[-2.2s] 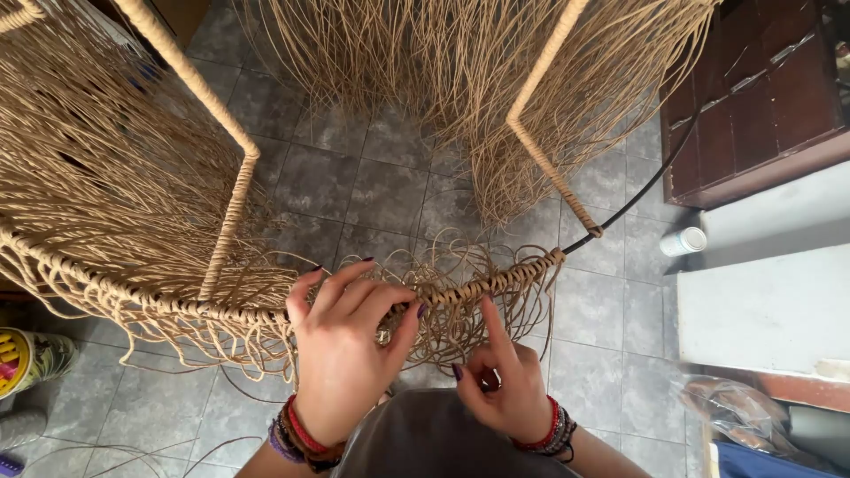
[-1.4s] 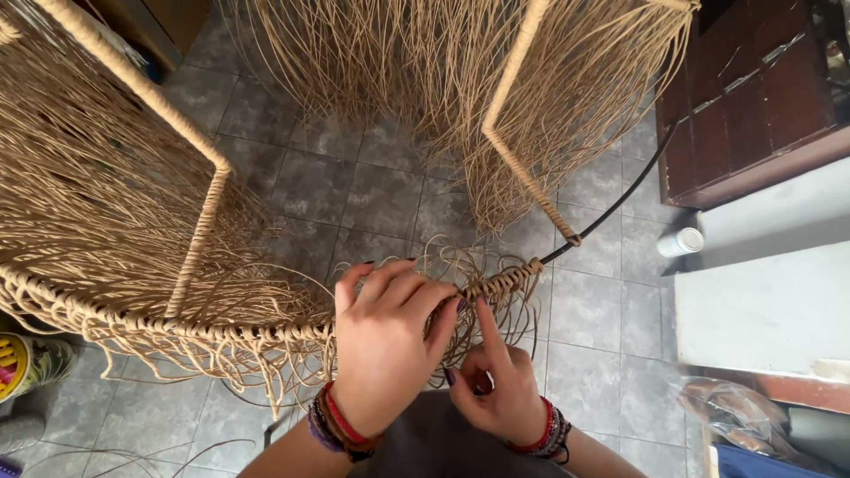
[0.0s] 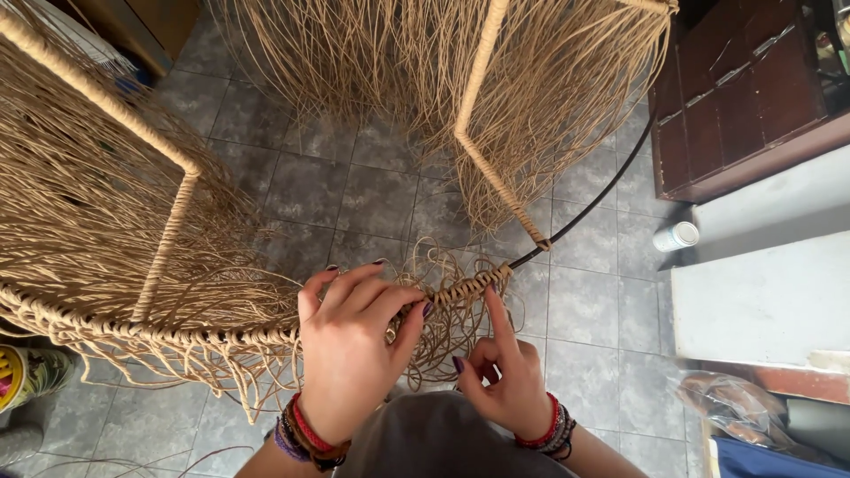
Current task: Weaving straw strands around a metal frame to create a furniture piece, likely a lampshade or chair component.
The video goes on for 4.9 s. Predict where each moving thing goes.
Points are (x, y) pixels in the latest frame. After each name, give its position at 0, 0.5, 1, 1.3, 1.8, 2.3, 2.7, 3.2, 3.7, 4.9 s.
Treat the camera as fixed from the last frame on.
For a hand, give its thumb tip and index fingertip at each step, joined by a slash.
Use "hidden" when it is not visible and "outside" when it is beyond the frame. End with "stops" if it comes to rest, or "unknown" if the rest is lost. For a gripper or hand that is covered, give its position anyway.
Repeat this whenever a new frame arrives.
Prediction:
round metal lampshade frame with straw fringe: (332, 146) (332, 143) (369, 139) stops
left hand: (418, 301)/(418, 302) (418, 304)/(418, 302) (441, 392)/(397, 345) outside outside outside outside outside outside outside
right hand: (460, 357)/(489, 293) (465, 361)/(490, 296) (471, 391)/(449, 338) outside outside outside outside outside outside outside

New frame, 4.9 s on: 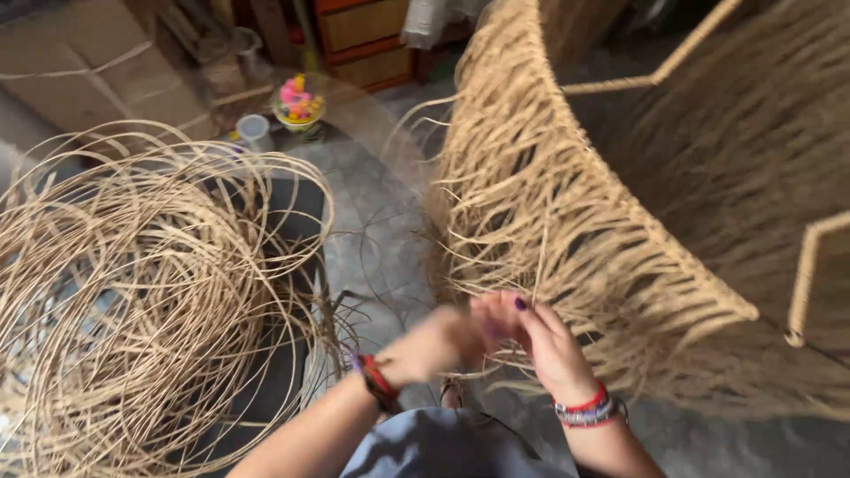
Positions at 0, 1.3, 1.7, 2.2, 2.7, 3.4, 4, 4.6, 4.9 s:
long tan straw strand: (478, 312) (656, 385) (699, 399) (669, 356) (699, 391) (671, 400) (637, 395) (658, 405) (699, 400)
left hand: (485, 352)/(481, 362) (669, 335)/(701, 346) (702, 317)/(712, 344) (642, 292)/(618, 341) (571, 321)/(617, 324) (584, 355)/(601, 340) (632, 423)/(670, 370) (663, 419)/(650, 402) (678, 391)/(665, 392)
right hand: (519, 304)/(485, 299) (630, 436)/(598, 438) (684, 453)/(637, 441) (720, 419)/(694, 412) outside (748, 469)/(728, 466) (658, 418)/(653, 422) (666, 410)/(666, 425) (728, 426)/(728, 434)

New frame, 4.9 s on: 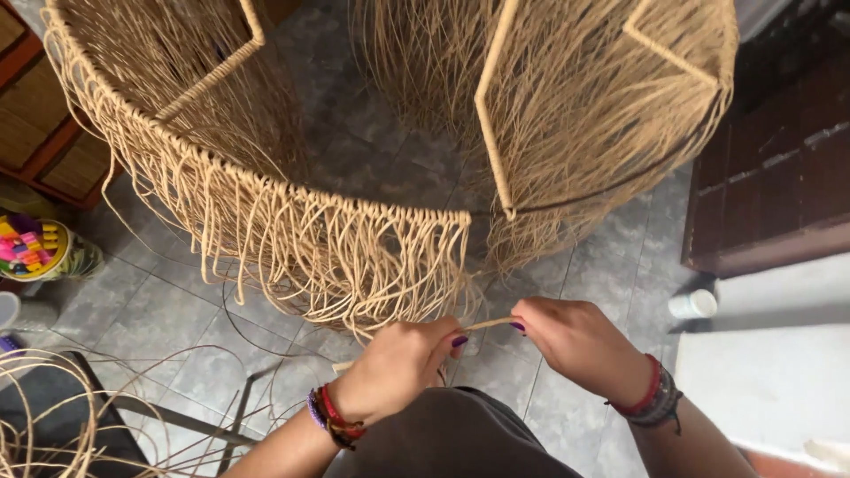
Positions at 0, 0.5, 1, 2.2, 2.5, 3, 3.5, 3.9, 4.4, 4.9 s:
long tan straw strand: (485, 324) (418, 180) (489, 233) (443, 278) (485, 245) (474, 248) (479, 247) (449, 234) (467, 239) (462, 233)
left hand: (457, 339)/(452, 344) (489, 279)/(479, 226) (499, 262)/(500, 289) (313, 281)/(312, 306) (445, 248)/(457, 219) (411, 260)/(429, 220) (428, 247)/(450, 223) (350, 297)/(335, 253) (404, 283)/(414, 253) (444, 204)/(467, 211)
right hand: (520, 323)/(525, 328) (498, 185)/(483, 174) (503, 252)/(499, 205) (492, 266)/(489, 269) (484, 264)/(478, 267) (477, 269)/(467, 267) (474, 268)/(463, 272) (475, 267)/(460, 270) (481, 265)/(460, 267) (476, 255)/(461, 238)

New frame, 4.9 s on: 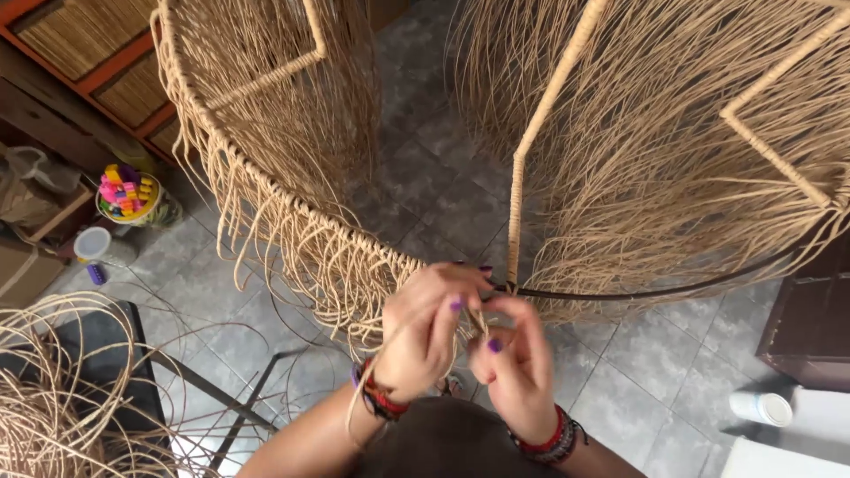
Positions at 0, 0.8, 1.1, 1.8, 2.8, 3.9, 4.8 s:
round metal lampshade frame with straw fringe: (505, 153) (505, 153) (505, 153) (505, 153) (505, 153) (449, 111) (400, 99)
long tan straw strand: (475, 319) (465, 298) (461, 300) (465, 287) (399, 398) hidden hidden
left hand: (455, 296)/(482, 302) (434, 199)/(422, 245) (429, 187)/(422, 233) (442, 219)/(453, 258) (458, 366)/(458, 364) (347, 208)/(349, 196) (379, 249)/(378, 221)
right hand: (489, 340)/(479, 314) (478, 329)/(480, 369) (475, 327)/(475, 367) (475, 328)/(476, 364) (470, 304)/(469, 303) (473, 270)/(469, 238) (393, 240)/(409, 236)

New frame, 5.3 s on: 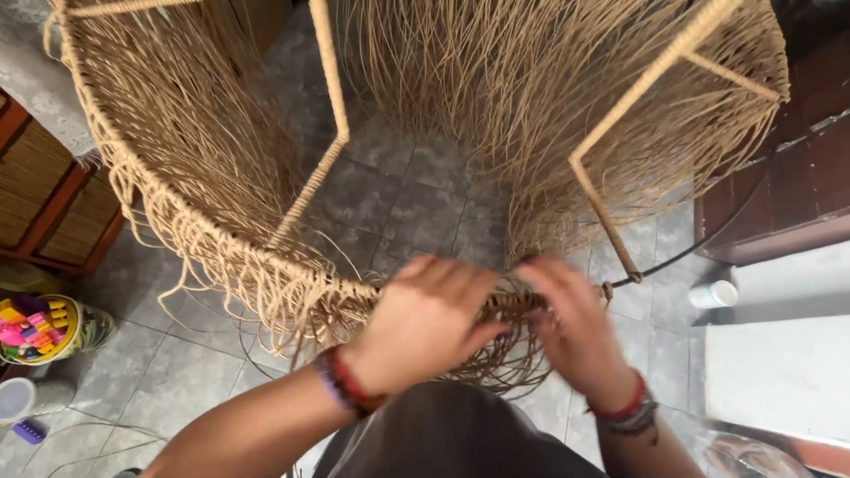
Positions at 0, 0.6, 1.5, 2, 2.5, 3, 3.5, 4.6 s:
round metal lampshade frame with straw fringe: (412, 153) (432, 167) (455, 172) (463, 175) outside stops
left hand: (501, 330)/(486, 286) (524, 327)/(514, 294) (588, 314)/(578, 324) (562, 325)/(546, 295) (508, 421)/(461, 387) outside outside outside
right hand: (526, 314)/(514, 272) (565, 305)/(552, 284) (619, 275)/(624, 283) (614, 283)/(618, 294) (554, 429)/(521, 412) outside outside outside

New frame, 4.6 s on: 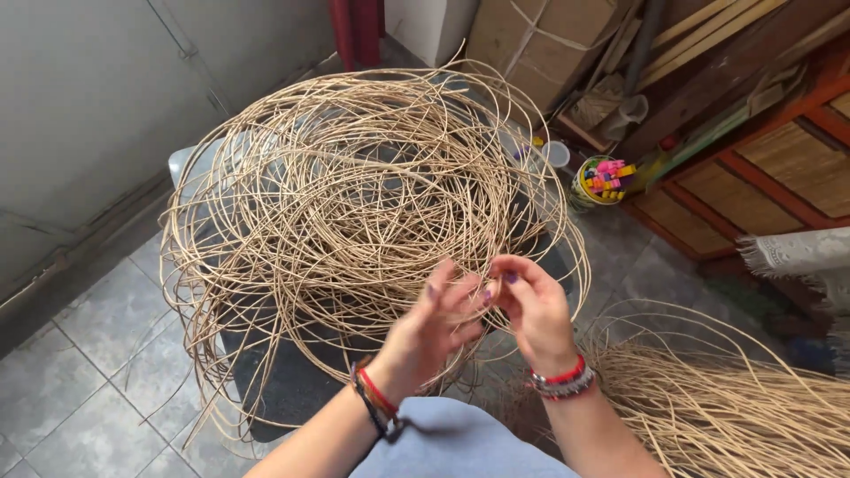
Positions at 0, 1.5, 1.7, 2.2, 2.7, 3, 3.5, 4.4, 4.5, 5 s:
long tan straw strand: (489, 281) (474, 290) (478, 280) (504, 324) (553, 369) outside outside outside outside outside
left hand: (437, 290)/(460, 263) (404, 256)/(412, 235) (386, 228)/(395, 241) (485, 383)/(482, 366) (502, 468)/(483, 474) (523, 426)/(512, 455) outside outside outside outside
right hand: (502, 275)/(493, 259) (506, 306)/(503, 331) (528, 322)/(525, 347) (516, 324)/(505, 340) (543, 403)/(532, 414) outside outside outside outside outside

